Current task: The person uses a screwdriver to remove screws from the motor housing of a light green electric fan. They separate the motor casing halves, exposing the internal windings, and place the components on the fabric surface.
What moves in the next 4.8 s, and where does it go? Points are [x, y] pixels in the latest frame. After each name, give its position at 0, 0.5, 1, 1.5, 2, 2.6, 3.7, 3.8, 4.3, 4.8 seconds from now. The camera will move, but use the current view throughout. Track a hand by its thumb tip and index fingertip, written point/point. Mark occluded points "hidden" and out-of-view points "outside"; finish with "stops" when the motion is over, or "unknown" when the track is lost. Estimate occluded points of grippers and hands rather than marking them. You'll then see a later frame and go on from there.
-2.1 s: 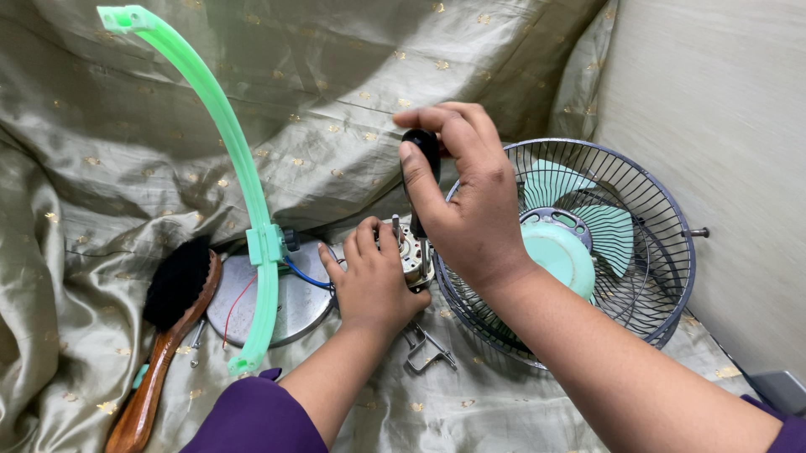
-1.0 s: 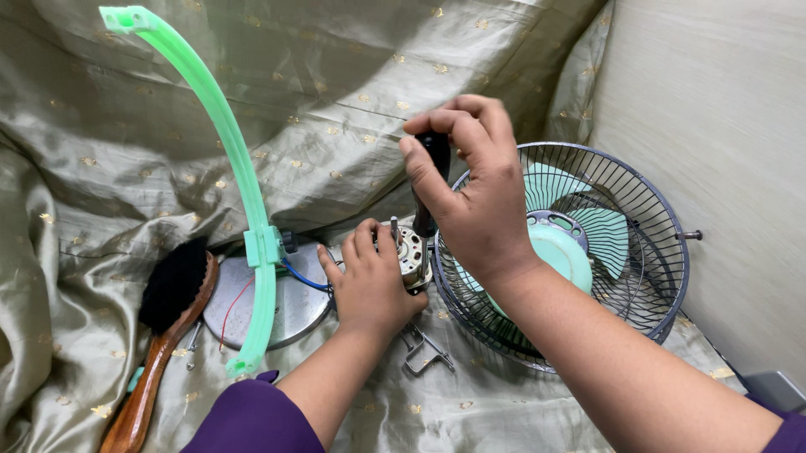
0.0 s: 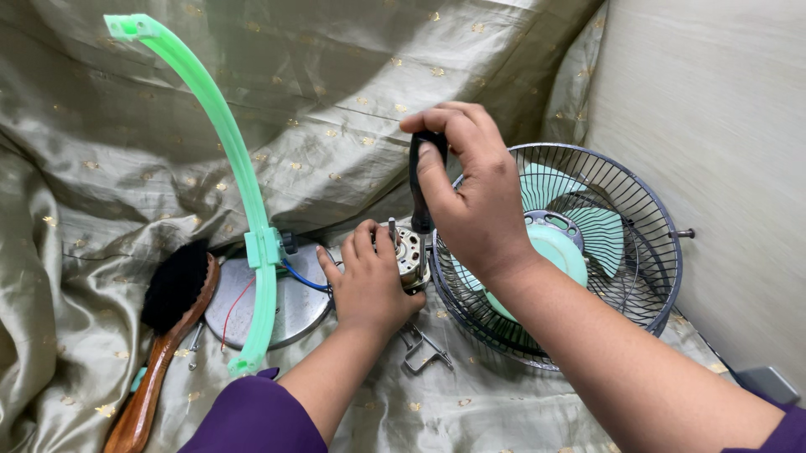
black-handled screwdriver: [422, 204] [415, 209] [443, 190] [448, 214] [463, 220] [465, 217] [536, 211] [538, 209] [547, 220] [516, 303]
rotor with steel shaft: [393, 233] [393, 233] [393, 233] [393, 233] [393, 233] [393, 233] [391, 244] [395, 245] [408, 246] [414, 250]
mint green plastic motor cover: [539, 267] [539, 267] [539, 267] [539, 267] [539, 267] [539, 267] [539, 267] [539, 267] [539, 267] [551, 287]
left hand: [422, 301]/[379, 229] [421, 301]/[378, 229] [419, 302]/[376, 228] [417, 302]/[375, 229] [416, 300]/[374, 228] [420, 299]/[377, 228] [422, 276]/[364, 234] [416, 267]/[367, 229] [405, 263]/[384, 263] [386, 267]/[372, 266]
right hand: [423, 145]/[412, 127] [412, 155]/[406, 136] [412, 180]/[440, 139] [421, 179]/[435, 125] [446, 178]/[447, 130] [440, 173]/[438, 134] [501, 181]/[553, 120] [509, 176]/[562, 117] [514, 185]/[567, 126] [435, 280]/[426, 201]

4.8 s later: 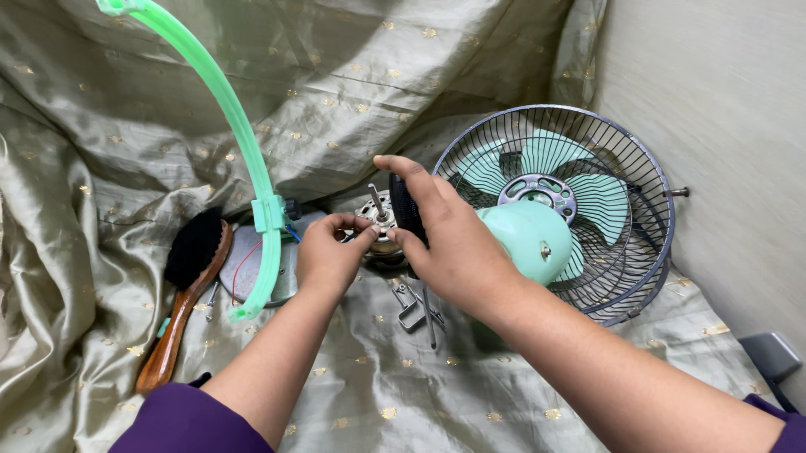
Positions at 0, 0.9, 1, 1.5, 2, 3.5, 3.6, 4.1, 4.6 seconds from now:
black-handled screwdriver: [411, 239] [396, 312] [399, 313] [415, 296] stops
perforated metal front motor casing: [383, 224] [383, 224] [383, 224] [382, 219] [386, 219] [407, 142] [429, 133] [442, 181] [432, 191]
stator with copper windings: hidden [391, 250] [391, 250] hidden hidden [395, 226] [396, 225] [392, 229] [387, 230]
mint green plastic motor cover: [519, 244] [489, 239] [482, 237] [516, 220] [547, 228] [556, 231] [556, 231] [574, 237] [562, 236]
left hand: [375, 230]/[362, 229] [346, 301]/[350, 280] [348, 293]/[348, 284] [367, 255]/[345, 247] [385, 261]/[347, 201] [395, 208]/[376, 172] [396, 216]/[386, 188] [380, 208]/[368, 202] [373, 198]/[370, 195]
right hand: [397, 235]/[382, 156] [395, 312]/[354, 276] [394, 314]/[358, 277] [408, 267]/[402, 222] [397, 261]/[409, 176] [405, 173]/[433, 126] [420, 162]/[461, 117] [454, 221]/[478, 163] [434, 215]/[415, 167]

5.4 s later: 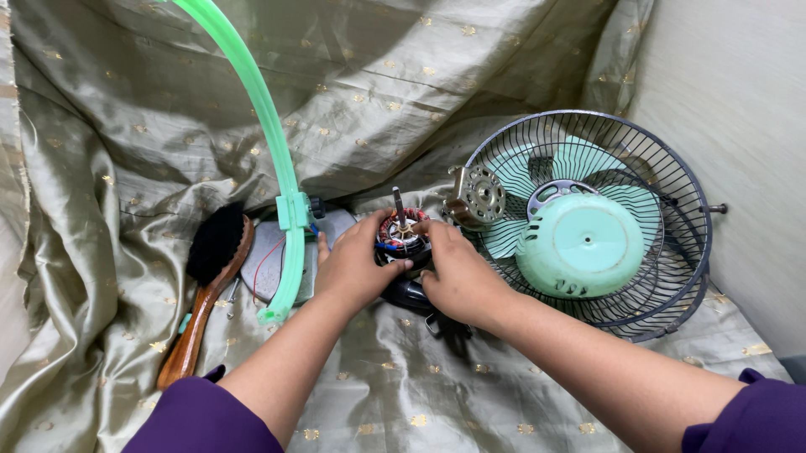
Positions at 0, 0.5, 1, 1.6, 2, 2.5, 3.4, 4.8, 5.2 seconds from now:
black-handled screwdriver: [447, 310] [443, 305] [431, 266] [442, 183] [448, 158] [408, 183] [368, 197] [338, 211] [343, 208]
left hand: [410, 267]/[385, 211] [398, 261]/[384, 212] [378, 211]/[382, 214] [424, 249]/[411, 241] [393, 244]/[386, 235] [390, 259]/[376, 239] [397, 273]/[386, 261] [404, 271]/[394, 219] [411, 273]/[398, 219]
right hand: [429, 276]/[423, 228] [416, 312]/[404, 271] [418, 274]/[411, 240] [454, 152]/[480, 128] [460, 132]/[520, 58] [418, 168]/[452, 83] [369, 169]/[375, 95] [341, 167]/[351, 138] [368, 153]/[364, 129]

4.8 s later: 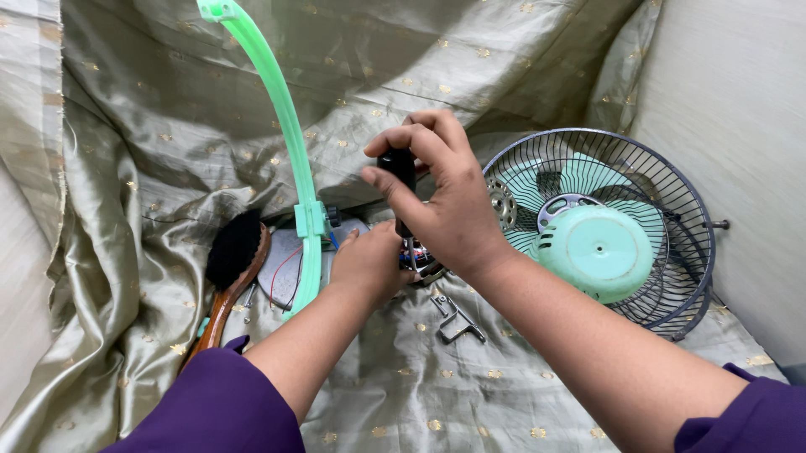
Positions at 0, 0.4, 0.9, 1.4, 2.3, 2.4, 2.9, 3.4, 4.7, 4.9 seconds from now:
black-handled screwdriver: [402, 208] [410, 203] [414, 192] [419, 195] [400, 189] [397, 196] [395, 198] [396, 198] [474, 172] [476, 176]
stator with copper windings: [417, 255] [419, 254] [421, 251] [422, 242] [419, 248] [421, 250] [418, 255] [418, 252] [422, 230] [411, 223]
left hand: [415, 279]/[407, 229] [422, 281]/[410, 229] [427, 282]/[405, 241] [433, 274]/[404, 237] [430, 275]/[398, 239] [428, 276]/[396, 242] [424, 278]/[404, 243] [421, 278]/[392, 259] [416, 261]/[417, 207] [417, 255]/[389, 172]
right hand: [368, 177]/[378, 151] [392, 164]/[389, 143] [364, 173]/[394, 161] [380, 120]/[399, 155] [372, 195]/[361, 131] [383, 201]/[361, 128] [360, 212]/[393, 137] [380, 218]/[397, 159] [467, 161]/[515, 135] [469, 152]/[546, 100]

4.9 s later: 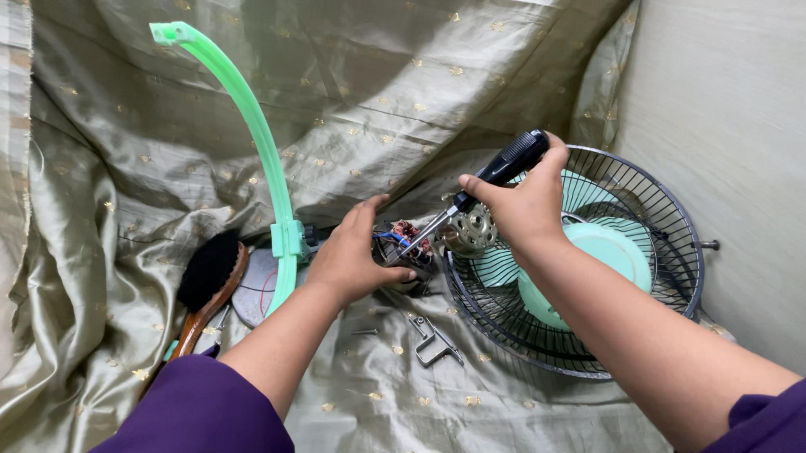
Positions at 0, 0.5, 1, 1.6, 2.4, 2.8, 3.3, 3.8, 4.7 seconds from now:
black-handled screwdriver: [469, 198] [463, 296] stops
stator with copper windings: [403, 244] [383, 245] [382, 247] [381, 253] [385, 230] [398, 227] [398, 222] [394, 240] [404, 210]
rotor with steel shaft: hidden [410, 247] [410, 248] [409, 249] [397, 212] [400, 210] [402, 206] [404, 194] [504, 248]
brass-coloured rear motor casing: [401, 272] [364, 253] [362, 257] [362, 259] [368, 250] [390, 257] [385, 255] [392, 259] [405, 266]
mint green plastic motor cover: [584, 274] [600, 276] [619, 287] [615, 297] [610, 311] [599, 314] [601, 314] [586, 326] [582, 331]
long thin metal screw: hidden hidden [398, 255] [392, 322] [396, 329] [396, 329] hidden hidden hidden
left hand: [409, 277]/[382, 194] [388, 279]/[379, 213] [380, 280]/[376, 212] [384, 289]/[371, 220] [400, 259]/[349, 212] [410, 255]/[360, 216] [406, 266]/[358, 214] [411, 267]/[391, 236] [413, 222]/[391, 207]
right hand: [460, 174]/[535, 123] [433, 241]/[435, 200] [437, 263]/[404, 252] [421, 323]/[401, 322] [403, 209]/[414, 189] [403, 182]/[403, 175] [404, 173]/[400, 165] [407, 145]/[402, 137] [486, 190]/[491, 161]

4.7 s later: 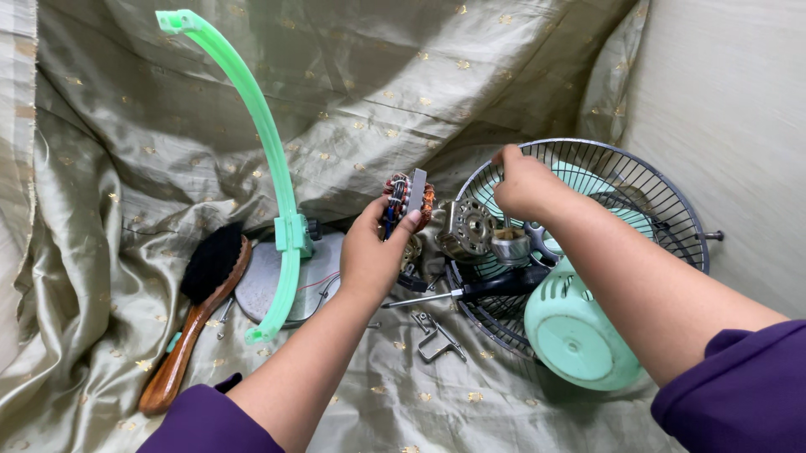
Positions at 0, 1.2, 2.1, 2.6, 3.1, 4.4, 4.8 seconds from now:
stator with copper windings: [408, 201] [447, 160] [442, 191] [440, 199] stops
rotor with steel shaft: [509, 242] [479, 275] stops
brass-coloured rear motor casing: [409, 258] [390, 253] [383, 251] [378, 251] [387, 251] stops
mint green plastic motor cover: [586, 327] [586, 327] [586, 327] [587, 298] [604, 305] [599, 300] [599, 300]
wooden brush with black bristles: [199, 311] [199, 311] [199, 311] [199, 311] [199, 311] [134, 281] [115, 279]
left hand: [417, 214]/[395, 199] [411, 299]/[414, 248] [401, 271]/[391, 245] [304, 241]/[299, 212] [279, 251]/[253, 219] [174, 298]/[162, 256] [155, 286]/[119, 250]
right hand: [491, 183]/[497, 153] [453, 187]/[455, 155] [437, 193]/[413, 151] [360, 332]/[322, 274] [382, 315]/[371, 279] [392, 313]/[378, 277] [390, 316]/[377, 280]

